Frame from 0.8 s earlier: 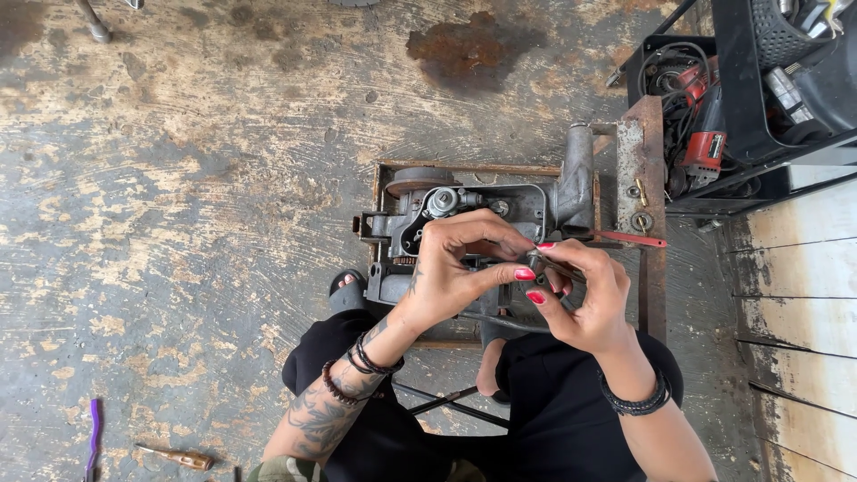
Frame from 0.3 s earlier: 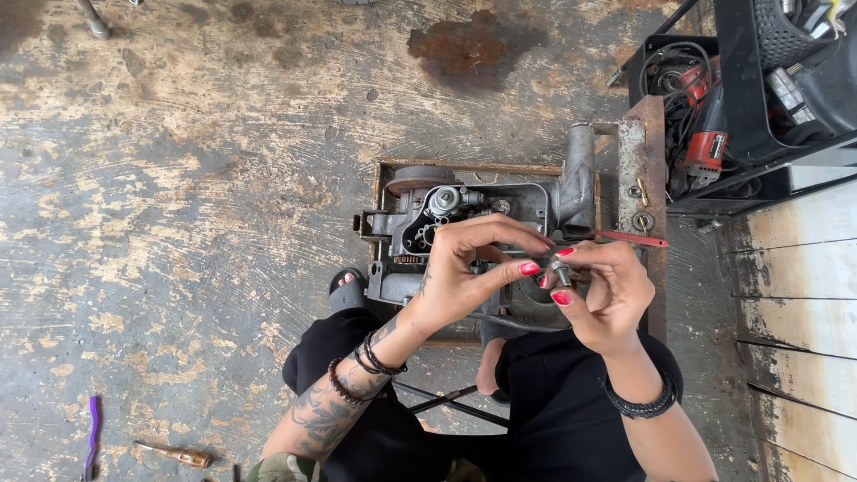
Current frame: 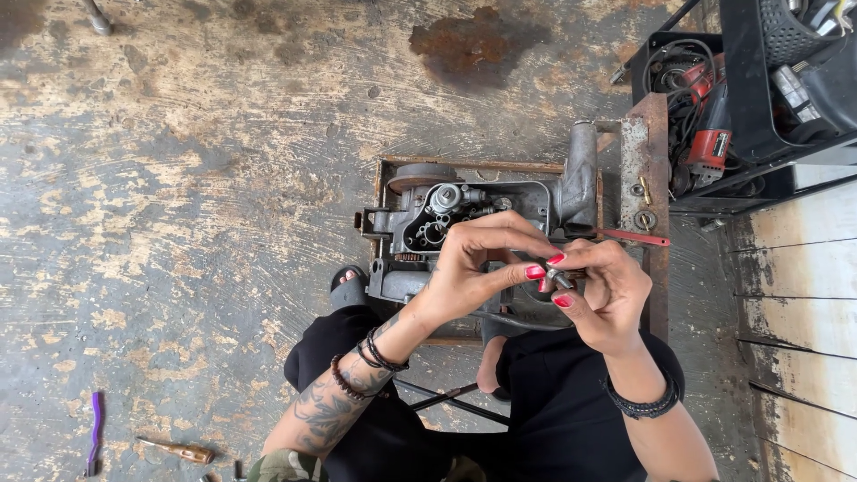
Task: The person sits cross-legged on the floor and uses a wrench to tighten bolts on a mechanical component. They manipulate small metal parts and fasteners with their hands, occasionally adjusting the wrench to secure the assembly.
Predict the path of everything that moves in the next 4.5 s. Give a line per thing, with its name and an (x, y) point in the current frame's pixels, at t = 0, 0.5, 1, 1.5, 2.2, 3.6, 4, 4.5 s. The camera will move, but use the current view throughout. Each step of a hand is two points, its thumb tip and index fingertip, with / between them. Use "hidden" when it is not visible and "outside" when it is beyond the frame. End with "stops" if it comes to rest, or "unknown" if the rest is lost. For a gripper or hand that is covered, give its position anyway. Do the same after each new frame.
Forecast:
silver wrench: (568, 274) (564, 284) (565, 281) (556, 259) (578, 255) (574, 261) (615, 240) (597, 260)
metal bolt with nut: (558, 278) (553, 286) (555, 280) (535, 261) (553, 248) (535, 252) (510, 247) (537, 267)
left hand: (549, 267)/(554, 249) (545, 279)/(548, 265) (544, 272)/(547, 265) (554, 284)/(547, 242) (542, 255)/(549, 233) (536, 251)/(532, 249) (524, 253)/(520, 240) (543, 270)/(543, 257)
right hand: (551, 293)/(553, 263) (564, 297)/(544, 278) (575, 292)/(544, 251) (547, 259)/(557, 231) (561, 252)/(574, 241) (551, 257)/(555, 246) (616, 245)/(604, 247) (551, 265)/(552, 256)

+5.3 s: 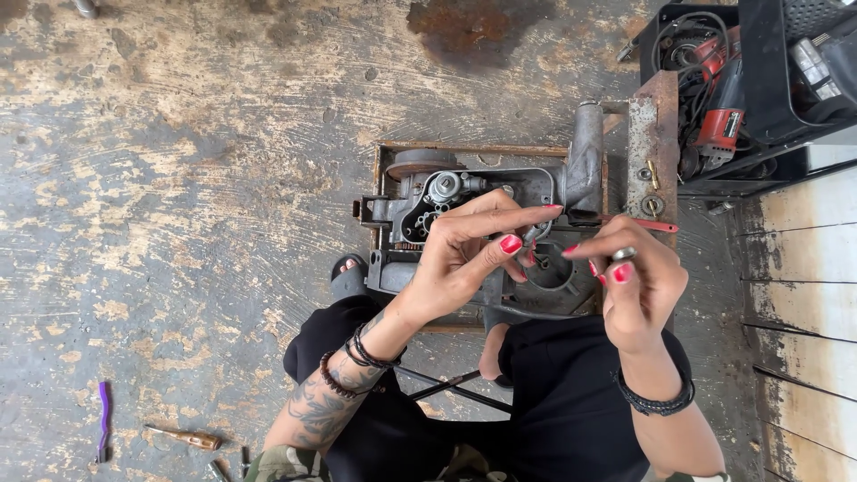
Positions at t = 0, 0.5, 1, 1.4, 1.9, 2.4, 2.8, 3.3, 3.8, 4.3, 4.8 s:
silver wrench: (621, 256) (601, 245) (529, 271) (551, 264) (561, 262) (545, 265) (538, 274) (543, 285) (545, 288) (536, 299) (553, 302)
metal bolt with nut: (530, 237) (514, 223) (513, 226) (510, 237) (506, 240) (509, 244) (520, 259) (537, 270) (542, 274) (530, 285) (533, 293)
left hand: (521, 240)/(548, 211) (509, 218)/(530, 231) (520, 231)/(529, 210) (509, 235)/(514, 220) (518, 245)/(514, 228) (519, 249)/(505, 237) (527, 267)/(511, 253) (532, 280)/(520, 267) (531, 284)/(529, 263) (514, 300)/(509, 281) (511, 287)/(514, 295)
right hand: (617, 259)/(571, 256) (626, 233)/(616, 232) (536, 294)/(532, 251) (566, 262)/(558, 253) (578, 260)/(558, 251) (556, 268)/(543, 258) (550, 278)/(536, 270) (556, 288)/(543, 284) (560, 290)/(547, 286) (546, 300)/(535, 299) (542, 300)/(539, 280)

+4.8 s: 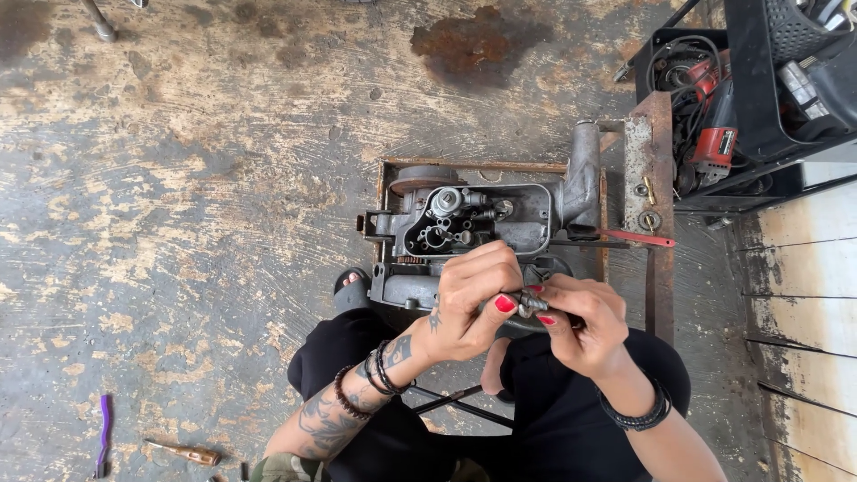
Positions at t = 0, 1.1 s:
metal bolt with nut: (532, 304) (495, 282)
left hand: (510, 297)/(514, 306) (475, 255)/(495, 284)
right hand: (541, 311)/(538, 292) (535, 295)/(525, 293)

